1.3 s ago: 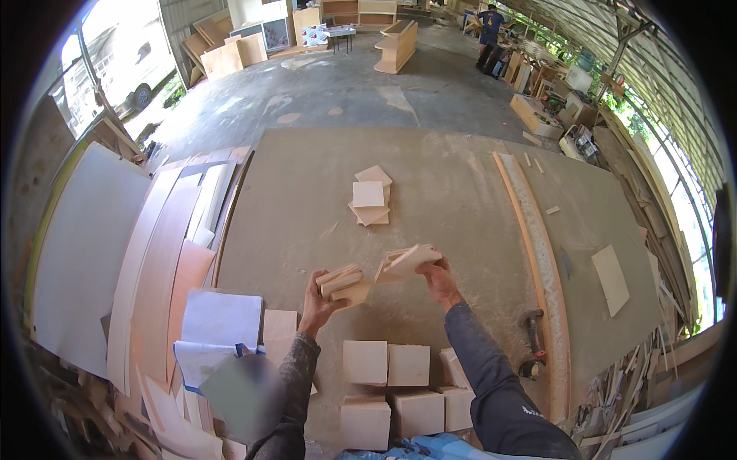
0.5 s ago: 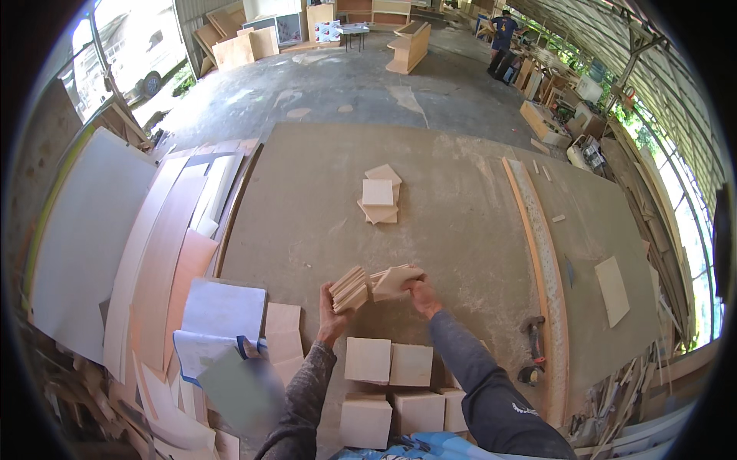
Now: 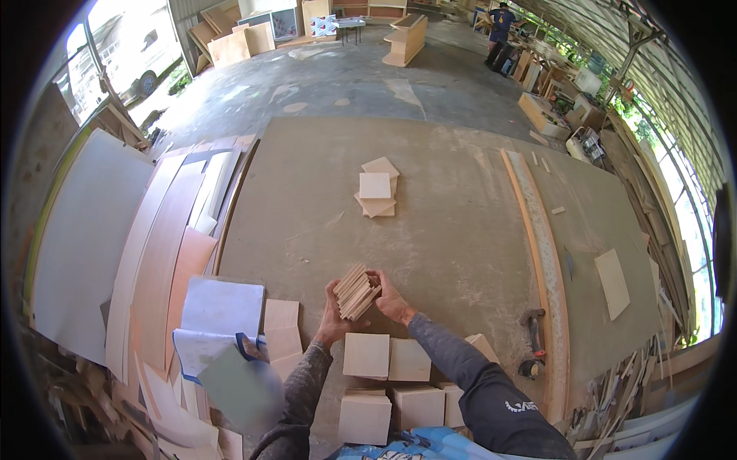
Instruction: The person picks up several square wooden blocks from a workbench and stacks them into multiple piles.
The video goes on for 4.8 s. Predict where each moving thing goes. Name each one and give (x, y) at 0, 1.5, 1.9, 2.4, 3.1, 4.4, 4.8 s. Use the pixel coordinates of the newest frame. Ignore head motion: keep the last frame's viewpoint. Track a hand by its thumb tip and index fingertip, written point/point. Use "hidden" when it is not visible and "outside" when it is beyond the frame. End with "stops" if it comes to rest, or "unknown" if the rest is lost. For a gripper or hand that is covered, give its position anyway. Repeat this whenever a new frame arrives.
bundle of plywood squares: (356, 293) (346, 288) (340, 286) (345, 281) (331, 288) (368, 348) (368, 348)
left hand: (369, 321)/(342, 280) (343, 307)/(329, 270) (353, 306)/(333, 277) (343, 304)/(328, 270) (326, 297)/(316, 272) (283, 355)/(279, 346) (275, 406)/(262, 398)
right hand: (374, 301)/(369, 272) (393, 297)/(388, 265) (337, 312)/(325, 276) (363, 292)/(345, 264) (517, 377)/(524, 362) (395, 191)/(404, 188) (365, 172)/(382, 153)

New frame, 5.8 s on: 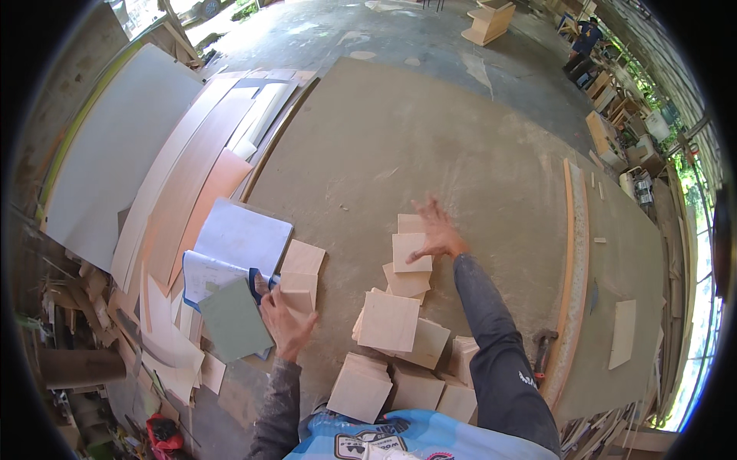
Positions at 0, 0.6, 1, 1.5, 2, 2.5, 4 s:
pile of pale plywood squares: (410, 255) (408, 258) (405, 270) (403, 274) (405, 274) (412, 246) (431, 245)
few plywood squares: (299, 277) (302, 274) (310, 260) (319, 263) (334, 266) (335, 274) hidden
left hand: (315, 314)/(279, 284) (316, 287)/(278, 261) (318, 265)/(295, 251) (325, 275)/(311, 261) (338, 281)/(326, 268) (339, 290)/(329, 273) (348, 264)/(342, 222)
right hand: (408, 260)/(418, 207) (414, 262)/(417, 228) (400, 294)/(400, 256) (407, 290)/(404, 261) (413, 294)/(414, 262) (416, 263)/(417, 224) (430, 264)/(436, 222)

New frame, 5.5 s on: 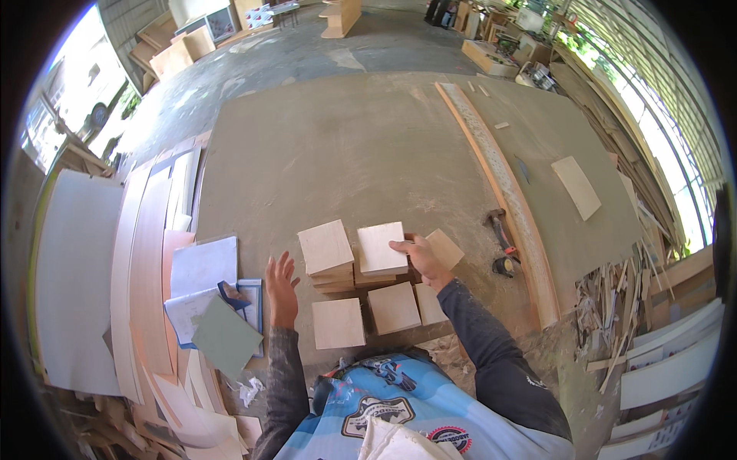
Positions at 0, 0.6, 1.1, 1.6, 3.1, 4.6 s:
short stack of wooden squares: (443, 250) (443, 250) (427, 253) (429, 251) (438, 257) (430, 247)
left hand: (277, 263)/(285, 253) (302, 246)/(310, 229) (265, 276)/(281, 262) (268, 276)/(276, 259) (306, 247)/(308, 224) (327, 352)/(325, 304)
right hand: (393, 239)/(394, 238) (396, 242)/(398, 244) (419, 269)/(444, 226) (427, 265)/(447, 224) (386, 230)/(392, 222) (421, 257)/(446, 222)

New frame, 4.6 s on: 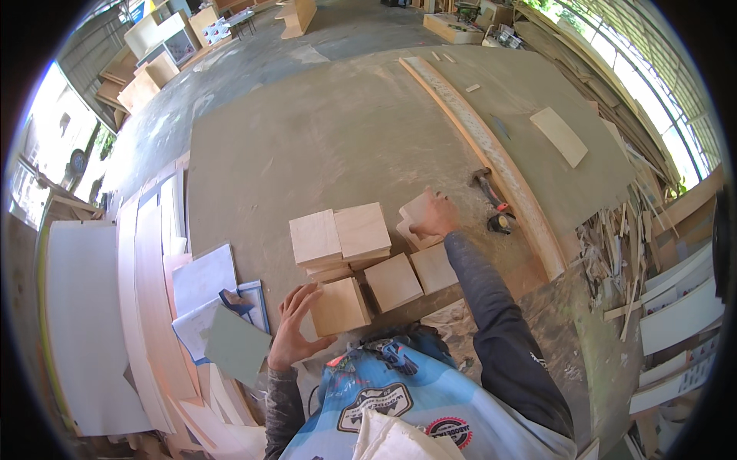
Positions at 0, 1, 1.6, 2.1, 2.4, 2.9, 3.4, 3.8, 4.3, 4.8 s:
short stack of wooden squares: (419, 216) (422, 228) (422, 228) (422, 228) (422, 228) (422, 228) (411, 230) (425, 202) (370, 272) (379, 274)
tall stack of wooden squares: (339, 306) (340, 309) (339, 308) (327, 304) (325, 297) stops
tall stack of wooden squares: (393, 283) (393, 283) (396, 286) (379, 285) (379, 285) (378, 278) stops
left hand: (333, 339)/(322, 290) (363, 332)/(346, 310) (363, 332)/(357, 319) (346, 325)/(337, 313) (345, 322)/(334, 308) (320, 329)/(281, 304) (305, 332)/(268, 309) (344, 323)/(287, 295) (351, 324)/(297, 293) (361, 315)/(341, 292)
right hand: (413, 229)/(432, 190) (387, 296)/(423, 252) (403, 316)/(408, 294) (391, 316)/(390, 292) (385, 314)/(390, 291) (434, 225)/(450, 206) (404, 243)/(412, 201) (412, 219)/(435, 177) (359, 289)/(399, 241) (367, 289)/(408, 251)

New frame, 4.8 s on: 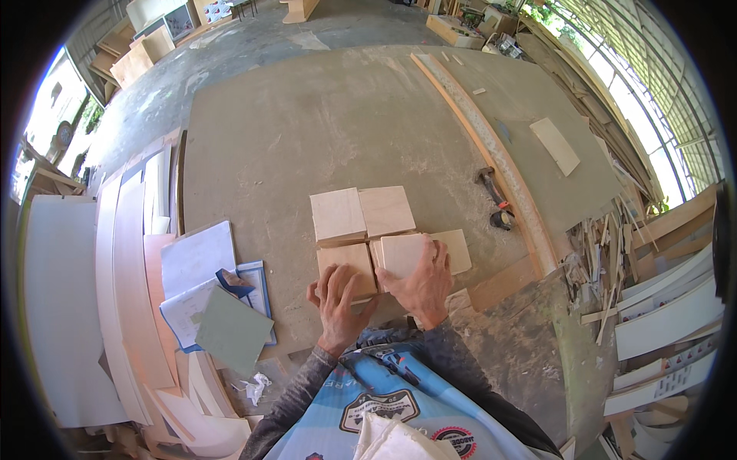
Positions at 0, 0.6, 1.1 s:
short stack of wooden squares: (403, 256) (397, 253) (342, 267)
left hand: (375, 299)/(359, 274) (378, 297)/(359, 273) (362, 312)/(317, 269)
right hand: (384, 272)/(428, 237) (381, 266)/(423, 230) (327, 287)/(357, 248)

